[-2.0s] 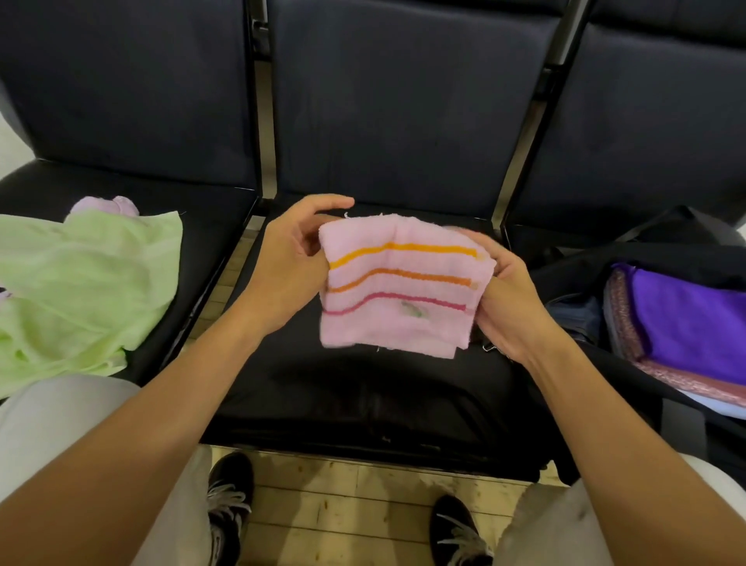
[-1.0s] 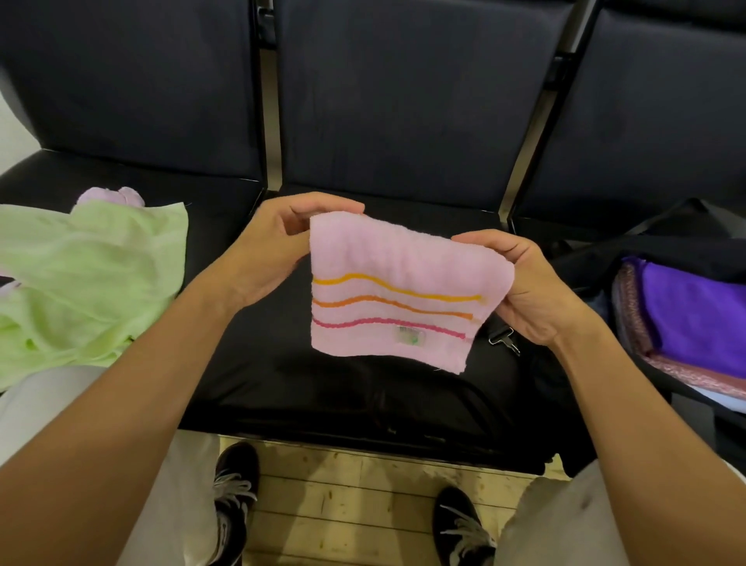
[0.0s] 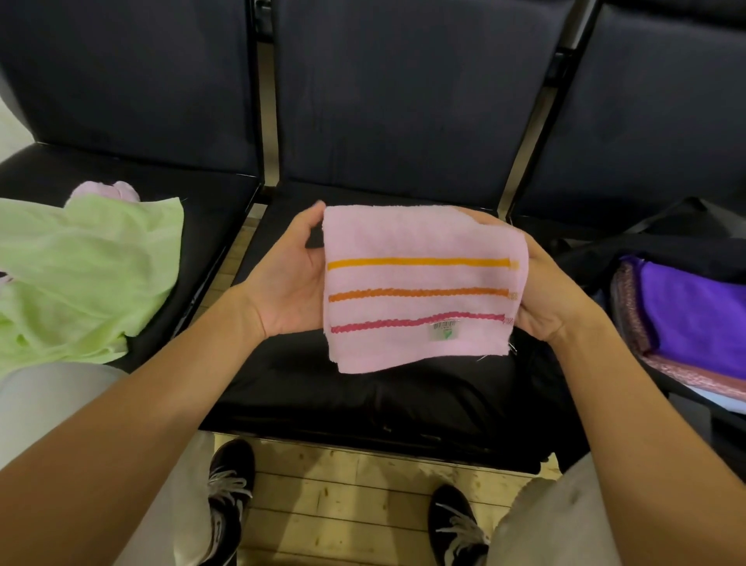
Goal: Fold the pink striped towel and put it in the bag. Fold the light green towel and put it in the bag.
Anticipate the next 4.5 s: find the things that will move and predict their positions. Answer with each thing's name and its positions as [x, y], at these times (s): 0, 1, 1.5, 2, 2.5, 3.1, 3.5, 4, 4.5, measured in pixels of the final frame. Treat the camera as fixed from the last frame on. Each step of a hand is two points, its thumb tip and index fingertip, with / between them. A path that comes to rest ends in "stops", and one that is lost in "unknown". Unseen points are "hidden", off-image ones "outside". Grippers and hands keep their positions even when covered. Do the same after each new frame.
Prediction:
folded pink striped towel: [422, 287] [411, 291] [552, 314] [672, 294] [671, 317] [669, 311] stops
light green towel: [82, 278] [82, 278] [82, 278] [82, 278] [82, 278] [82, 278] [82, 278] [82, 278] outside
left hand: [327, 206]/[392, 243] [380, 303]/[397, 258] [544, 312]/[536, 272] [685, 290]/[662, 249] [695, 275]/[667, 237] [686, 325]/[679, 288] [531, 285]/[533, 242] [205, 332]/[200, 285] [118, 347]/[119, 342]
right hand: [469, 238]/[450, 213] [473, 264]/[452, 260] [653, 278]/[628, 289] outside outside [706, 311]/[728, 290] [588, 247]/[598, 223] [251, 275]/[270, 245] [125, 351]/[119, 304]

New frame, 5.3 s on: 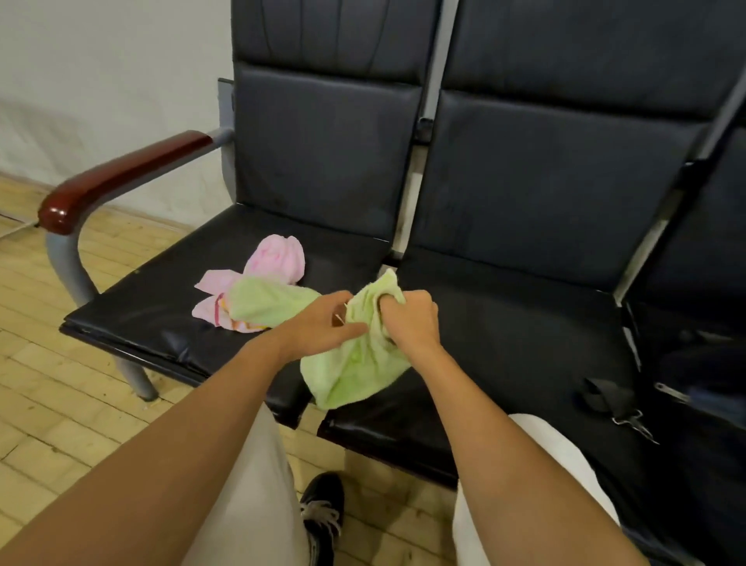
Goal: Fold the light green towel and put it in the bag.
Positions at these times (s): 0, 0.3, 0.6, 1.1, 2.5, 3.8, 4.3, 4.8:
light green towel: [350, 350] [409, 374] [512, 389] [507, 360] [494, 362] [498, 368] [549, 306] [563, 273]
left hand: [369, 322]/[362, 316] [446, 313]/[443, 321] [554, 326]/[561, 335] [472, 330]/[480, 332] [496, 322]/[492, 328] [493, 347]/[468, 343] [568, 148]/[575, 170] outside/[607, 24]
right hand: [385, 278]/[381, 314] [464, 304]/[472, 332] [592, 315]/[606, 350] [631, 283]/[603, 297] [556, 304]/[557, 298] [567, 346]/[599, 356] outside outside

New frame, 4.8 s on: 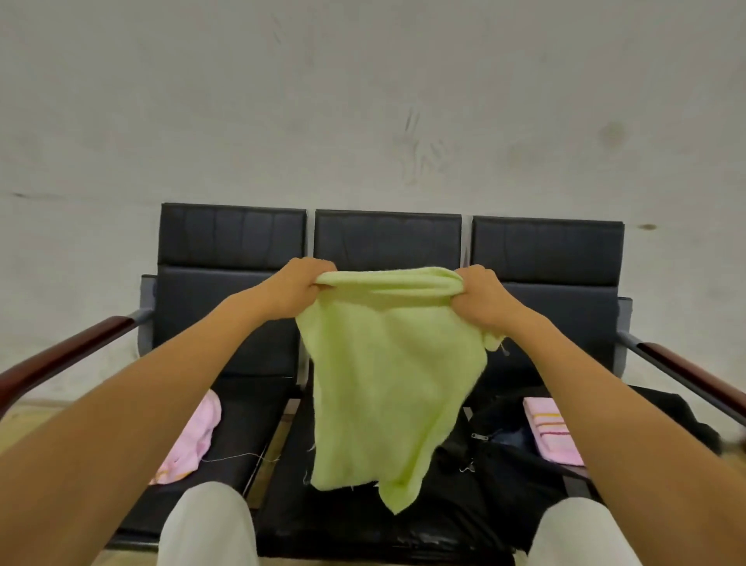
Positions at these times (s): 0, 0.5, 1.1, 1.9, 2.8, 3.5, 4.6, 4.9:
light green towel: [388, 373] [374, 402] [363, 404] [384, 298] [379, 451] [381, 466] [364, 480] [365, 480]
left hand: [311, 284]/[325, 297] [339, 312]/[320, 322] [309, 373]/[314, 365] [322, 272]/[323, 278] [344, 436]/[330, 452] [327, 463]/[325, 470] [303, 493]/[307, 490] [315, 477]/[314, 475]
right hand: [463, 294]/[462, 301] [442, 327]/[455, 333] [421, 369]/[422, 357] [446, 268]/[439, 269] [420, 461]/[448, 453] [442, 473]/[439, 478] [408, 489]/[417, 493] [416, 462]/[426, 474]

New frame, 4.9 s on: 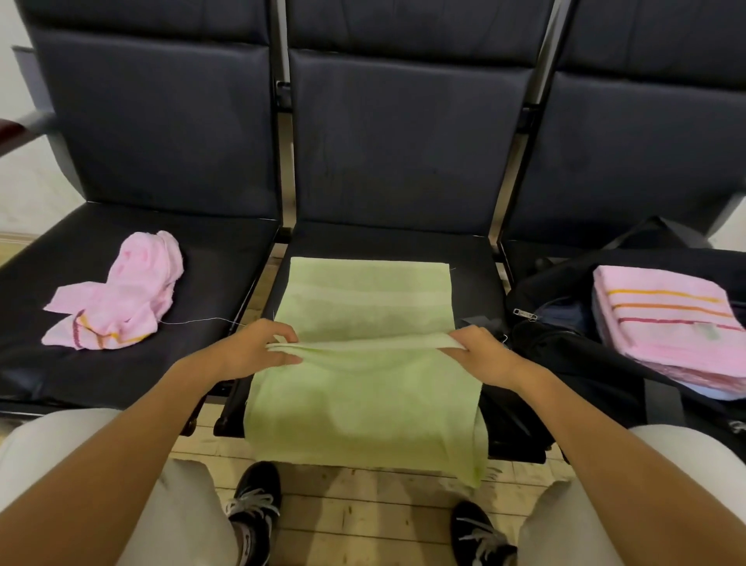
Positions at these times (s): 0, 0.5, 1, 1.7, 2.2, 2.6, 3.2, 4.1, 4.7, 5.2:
light green towel: [367, 368] [374, 366] [372, 349] [368, 333] [368, 331] [369, 325] [362, 291] [371, 250] [371, 288] [378, 303]
left hand: [300, 361]/[297, 359] [305, 290]/[302, 303] [308, 247]/[302, 256] [310, 257]/[306, 254] [310, 260]/[305, 265] [302, 250]/[298, 253] [254, 227]/[265, 221] [218, 180]/[225, 163] [260, 230]/[272, 226] [346, 248]/[353, 246]
right hand: [437, 346]/[451, 364] [455, 297]/[474, 321] [446, 269]/[457, 286] [443, 273]/[447, 278] [437, 280]/[441, 283] [436, 269]/[446, 272] [453, 230]/[454, 226] [522, 174]/[516, 174] [498, 210]/[486, 217] [412, 225]/[408, 246]

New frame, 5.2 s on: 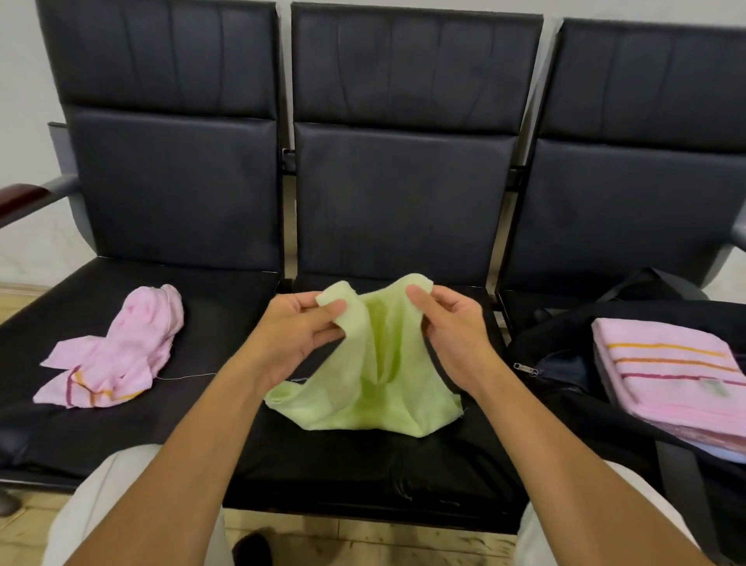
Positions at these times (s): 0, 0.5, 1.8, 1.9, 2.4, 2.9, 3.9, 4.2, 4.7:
light green towel: [373, 362] [363, 378] [365, 323] [367, 322] [368, 326] [349, 345] [375, 364] [382, 372] [378, 392]
left hand: [342, 307]/[349, 304] [365, 334]/[382, 311] [309, 271]/[326, 275] [324, 282]/[328, 271] [326, 268]/[334, 265] [308, 254]/[321, 242] [348, 304]/[370, 322] [351, 319]/[362, 323] [337, 352]/[352, 340]
right hand: [406, 284]/[403, 303] [362, 329]/[360, 314] [427, 270]/[422, 263] [431, 270]/[425, 265] [427, 278]/[418, 274] [399, 283]/[374, 306] [431, 289]/[403, 313] [444, 309]/[415, 318] [415, 345]/[399, 341]

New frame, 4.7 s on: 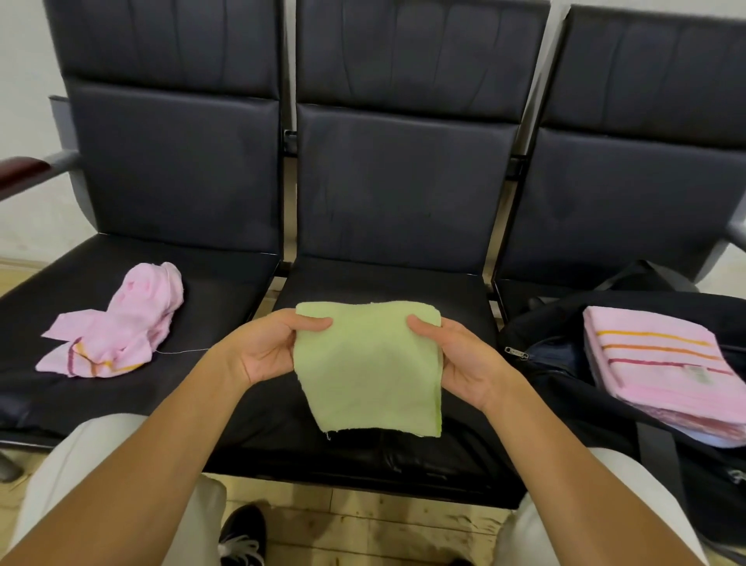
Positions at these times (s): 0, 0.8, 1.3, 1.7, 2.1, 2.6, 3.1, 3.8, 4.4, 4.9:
light green towel: [371, 366] [374, 362] [375, 347] [372, 336] [370, 321] [372, 334] [368, 334] [367, 329] [370, 325] [427, 310]
left hand: [332, 326]/[348, 317] [348, 315]/[348, 315] [339, 305]/[351, 292] [325, 291]/[338, 285] [323, 294]/[330, 279] [326, 285]/[340, 300] [327, 298]/[347, 290] [329, 298]/[356, 291] [321, 266]/[346, 269] [400, 276]/[407, 261]
right hand: [409, 322]/[393, 319] [411, 326]/[399, 326] [418, 317]/[416, 310] [427, 303]/[411, 295] [423, 303]/[414, 291] [425, 296]/[399, 294] [427, 297]/[399, 290] [429, 292]/[399, 293] [448, 270]/[401, 290] [474, 276]/[458, 268]

